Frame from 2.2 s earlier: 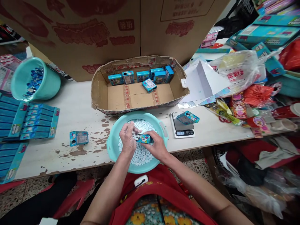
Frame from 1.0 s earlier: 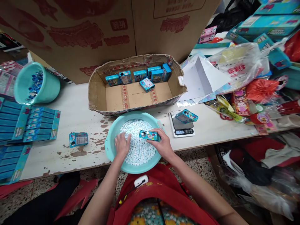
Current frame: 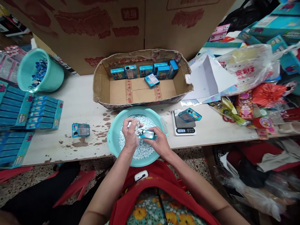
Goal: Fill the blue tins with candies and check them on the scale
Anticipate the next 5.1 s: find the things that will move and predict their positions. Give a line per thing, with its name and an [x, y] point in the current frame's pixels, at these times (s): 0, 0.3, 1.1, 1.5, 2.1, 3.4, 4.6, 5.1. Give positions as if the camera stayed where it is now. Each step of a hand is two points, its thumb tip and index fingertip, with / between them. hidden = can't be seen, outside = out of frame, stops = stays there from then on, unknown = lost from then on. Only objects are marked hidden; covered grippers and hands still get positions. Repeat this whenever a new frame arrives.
blue candy tin: [147, 134] [148, 134] [148, 136] [164, 143] [176, 138] stops
blue candy tin: [190, 115] [190, 115] [190, 115] [190, 115] [190, 115] [174, 121] [191, 115] [191, 115]
left hand: [135, 121]/[134, 122] [136, 119]/[135, 120] [139, 117]/[141, 122] [133, 116]/[135, 121] [143, 121]/[143, 127] [150, 117]/[154, 120] [159, 120]/[158, 120] [183, 117]/[185, 105]
right hand: [146, 139]/[147, 132] [147, 139]/[148, 132] [148, 140]/[149, 133] [167, 150]/[172, 140] [181, 141]/[186, 136] [179, 125]/[182, 118] [206, 141]/[208, 140] [204, 149]/[205, 148]

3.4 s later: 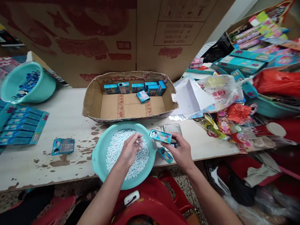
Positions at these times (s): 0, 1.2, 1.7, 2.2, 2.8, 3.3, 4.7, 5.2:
blue candy tin: [161, 137] [178, 130] [178, 130] [181, 133] [154, 148] [147, 148] [82, 136] [82, 136]
left hand: [137, 133]/[142, 136] [147, 136]/[146, 136] [170, 133]/[171, 121] [181, 135]/[183, 131] [136, 132]/[144, 134] [129, 147]/[130, 139] [131, 144]/[130, 146] [128, 135]/[129, 139]
right hand: [164, 141]/[167, 135] [193, 157]/[195, 155] [193, 165]/[194, 163] [190, 157]/[193, 153] [152, 153]/[153, 144] [142, 154]/[145, 146] [193, 143]/[196, 139] [194, 145]/[194, 144]

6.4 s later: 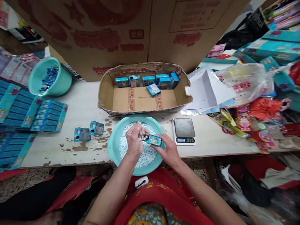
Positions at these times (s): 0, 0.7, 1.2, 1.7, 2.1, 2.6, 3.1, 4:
blue candy tin: [153, 140] [157, 134] [192, 124] [189, 125] stops
blue candy tin: [153, 90] [153, 90] [153, 90] [158, 89] [156, 131] [158, 144] [155, 145] [147, 145]
left hand: [139, 122]/[141, 134] [153, 130]/[149, 128] [154, 100]/[151, 97] [163, 94]/[158, 84] [151, 142]/[143, 128] [147, 145]/[144, 143] [138, 136]/[138, 136] [136, 129]/[136, 134]
right hand: [152, 145]/[153, 137] [161, 137]/[162, 130] [194, 125]/[197, 122] [198, 134]/[204, 128] [165, 130]/[166, 124] [161, 149]/[166, 143] [154, 152]/[159, 144] [142, 151]/[145, 143]

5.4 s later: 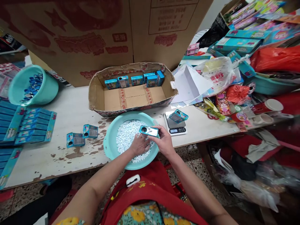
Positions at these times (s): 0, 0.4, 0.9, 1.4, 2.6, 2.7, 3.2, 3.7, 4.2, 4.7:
blue candy tin: [179, 116] [179, 116] [179, 116] [179, 116] [179, 116] [179, 116] [179, 116] [179, 116] [125, 124] [94, 141]
blue candy tin: [150, 131] [146, 135] [138, 140] [138, 138] [145, 135] [145, 134] [145, 134] [203, 133] [181, 117] [180, 119]
left hand: [150, 147]/[152, 140] [132, 131]/[131, 131] [123, 123]/[124, 125] [124, 120]/[126, 125] [132, 119]/[135, 126] [132, 120]/[136, 126] [125, 126]/[128, 129] [173, 120]/[175, 111] [133, 123]/[123, 117] [95, 139]/[86, 134]
right hand: [149, 137]/[153, 128] [144, 139]/[148, 131] [135, 142]/[137, 135] [135, 142]/[137, 134] [146, 139]/[145, 131] [146, 138]/[145, 131] [150, 140]/[149, 130] [211, 133]/[213, 128] [186, 118]/[188, 115] [150, 79]/[150, 72]

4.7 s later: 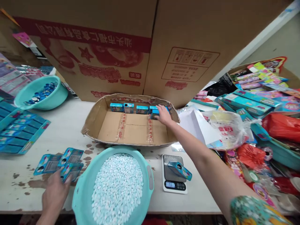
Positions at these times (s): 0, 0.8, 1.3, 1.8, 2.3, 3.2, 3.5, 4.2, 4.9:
blue candy tin: [156, 114] [185, 164] [161, 185] [155, 186] [138, 198] [130, 185] [131, 185] [131, 184] [150, 183]
left hand: [72, 172]/[65, 161] [136, 185]/[124, 180] [116, 186]/[119, 183] [115, 177]/[116, 178] [110, 179]/[111, 181] [98, 187]/[102, 193] [97, 187]/[101, 194] [112, 195]/[117, 197] [137, 205]/[135, 194]
right hand: [154, 115]/[156, 108] [188, 182]/[185, 166] [167, 201]/[160, 184] [166, 183]/[142, 179] [146, 201]/[131, 193] [116, 216]/[122, 199] [118, 217]/[124, 198] [121, 218]/[126, 200] outside/[153, 204]

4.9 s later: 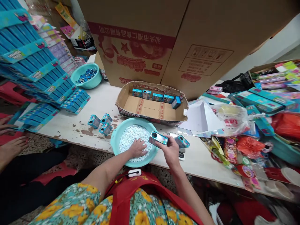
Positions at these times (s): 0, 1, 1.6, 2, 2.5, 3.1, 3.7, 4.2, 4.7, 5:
blue candy tin: [182, 142] [182, 142] [182, 142] [182, 142] [182, 142] [182, 142] [182, 142] [182, 136] [148, 138] [149, 138]
blue candy tin: [159, 139] [144, 140] [148, 138] [149, 140] [150, 139] [171, 143] [172, 152] stops
left hand: [148, 152]/[147, 148] [135, 124]/[136, 127] [140, 122]/[137, 123] [141, 125]/[139, 126] [145, 126]/[142, 126] [138, 142]/[137, 139] [142, 139]/[140, 142] [138, 132]/[137, 136] [145, 120]/[145, 127] [144, 118]/[144, 126]
right hand: [157, 143]/[163, 137] [140, 142]/[143, 137] [140, 142]/[144, 136] [141, 143]/[145, 137] [142, 144]/[147, 139] [159, 147]/[163, 141] [164, 157]/[169, 153] [182, 137]/[185, 135] [149, 141]/[152, 135] [152, 141]/[155, 136]

